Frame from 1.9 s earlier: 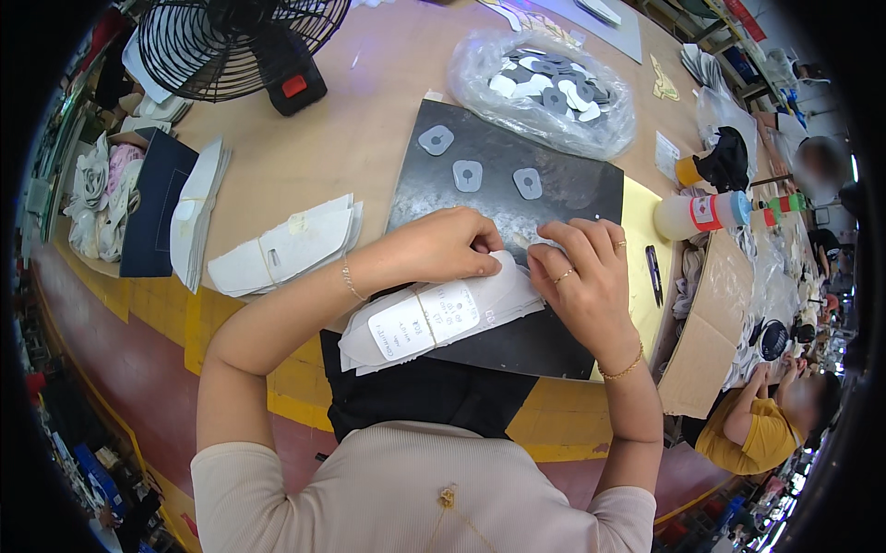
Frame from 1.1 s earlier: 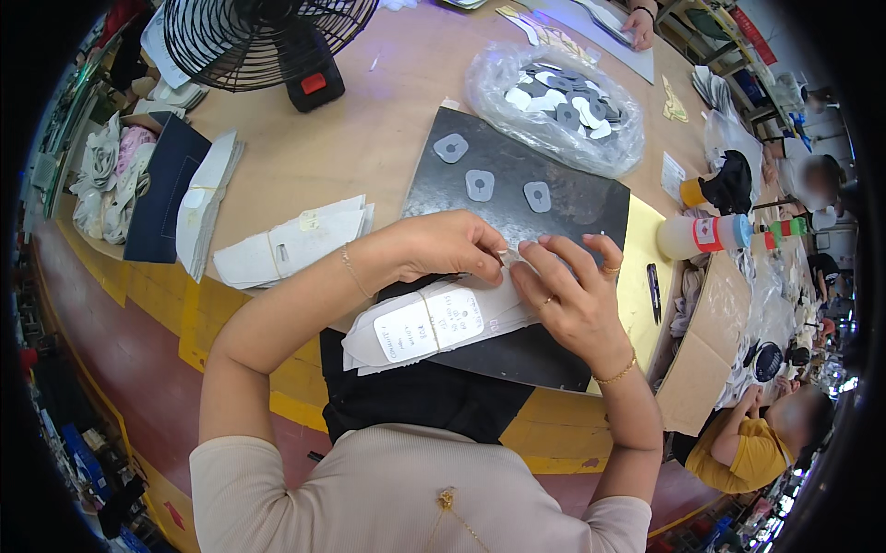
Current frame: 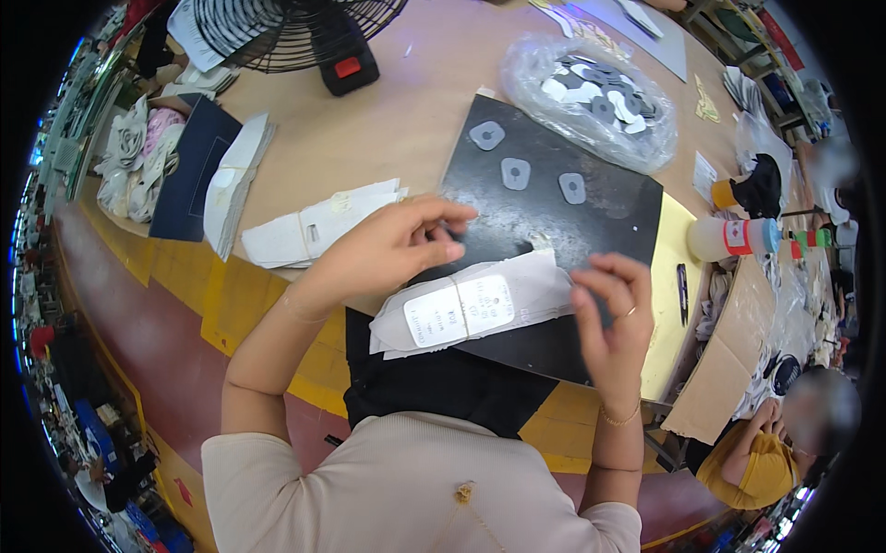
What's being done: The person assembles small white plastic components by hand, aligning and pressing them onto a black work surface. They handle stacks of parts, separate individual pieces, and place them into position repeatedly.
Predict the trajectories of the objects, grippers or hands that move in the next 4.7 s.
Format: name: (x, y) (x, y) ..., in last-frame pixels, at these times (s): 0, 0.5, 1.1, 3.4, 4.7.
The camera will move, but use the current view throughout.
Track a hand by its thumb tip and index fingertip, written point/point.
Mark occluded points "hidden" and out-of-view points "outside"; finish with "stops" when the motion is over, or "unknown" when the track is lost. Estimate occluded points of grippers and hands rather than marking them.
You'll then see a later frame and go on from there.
stack of white curved pieces: (473, 306) (474, 303) (482, 310) (509, 297) (511, 288)
white printed paper label: (460, 310) (452, 314) (469, 324) hidden (674, 174)
left hand: (462, 254)/(469, 221) (444, 339)/(429, 291) (460, 351)/(447, 300) (493, 313)/(495, 261) (482, 238)/(503, 257)
right hand: (568, 294)/(572, 277) (467, 334)/(479, 321) (476, 349)/(485, 341) (573, 287)/(581, 276) (478, 345)/(474, 310)

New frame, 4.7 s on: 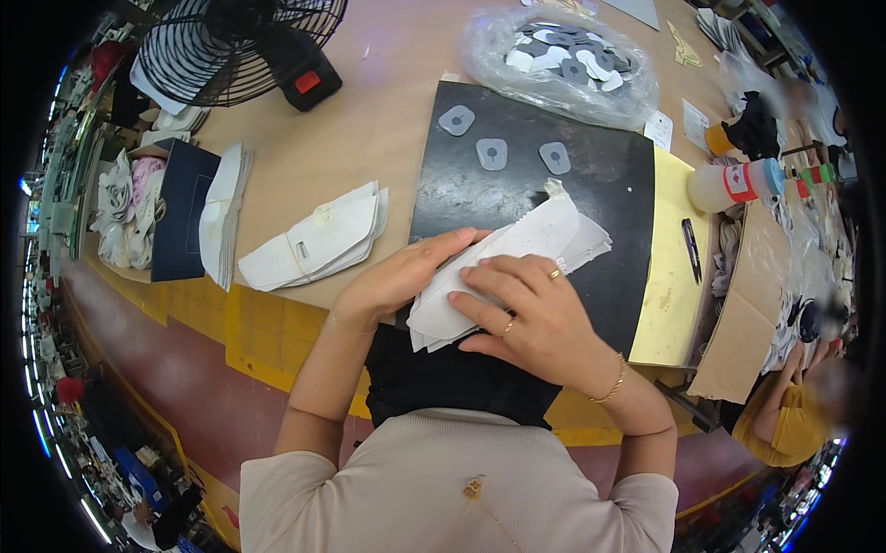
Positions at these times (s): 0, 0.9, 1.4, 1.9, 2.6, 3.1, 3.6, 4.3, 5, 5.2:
stack of white curved pieces: (501, 274) (498, 278) (503, 277) (541, 316) (626, 141) (624, 133) stops
plain white curved piece: (504, 260) (726, 225) hidden hidden hidden hidden hidden hidden hidden hidden
gray patch with dark center: (491, 153) (491, 153) (491, 153) (491, 153) (491, 153) (491, 153) (490, 172) (542, 269) stops
left hand: (465, 228)/(493, 242) (468, 215)/(502, 239) (475, 233)/(495, 237) (482, 344)/(529, 291) (617, 125)/(600, 99) (537, 121)/(534, 95) (491, 188)/(483, 153) (538, 294)/(543, 250) stops
right hand: (478, 337)/(465, 302) (771, 235)/(773, 199) (604, 235)/(591, 211) (544, 332)/(536, 247) (672, 147)/(685, 129) (667, 247)/(675, 232) (580, 151)/(567, 125) (659, 130)/(661, 116) (642, 131)/(642, 110) (638, 130)/(639, 108)

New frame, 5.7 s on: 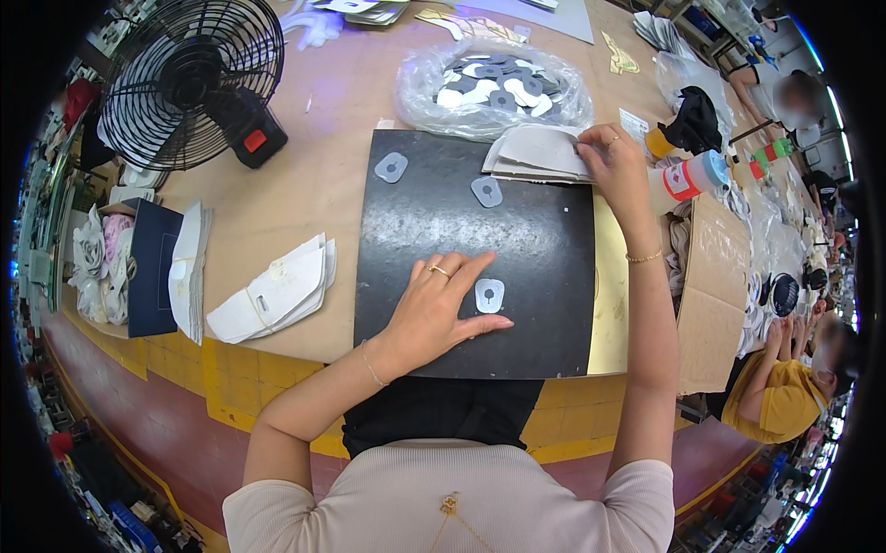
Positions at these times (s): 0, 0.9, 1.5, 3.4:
white curved piece with cutout: (543, 147) (484, 364) (485, 308) (487, 307)
left hand: (501, 323)/(492, 257) (453, 370)/(455, 354) (463, 319)/(453, 299) (466, 313)/(454, 299)
right hand: (583, 146)/(584, 138) (522, 370)/(528, 350) (517, 317)/(533, 307) (520, 313)/(533, 303)

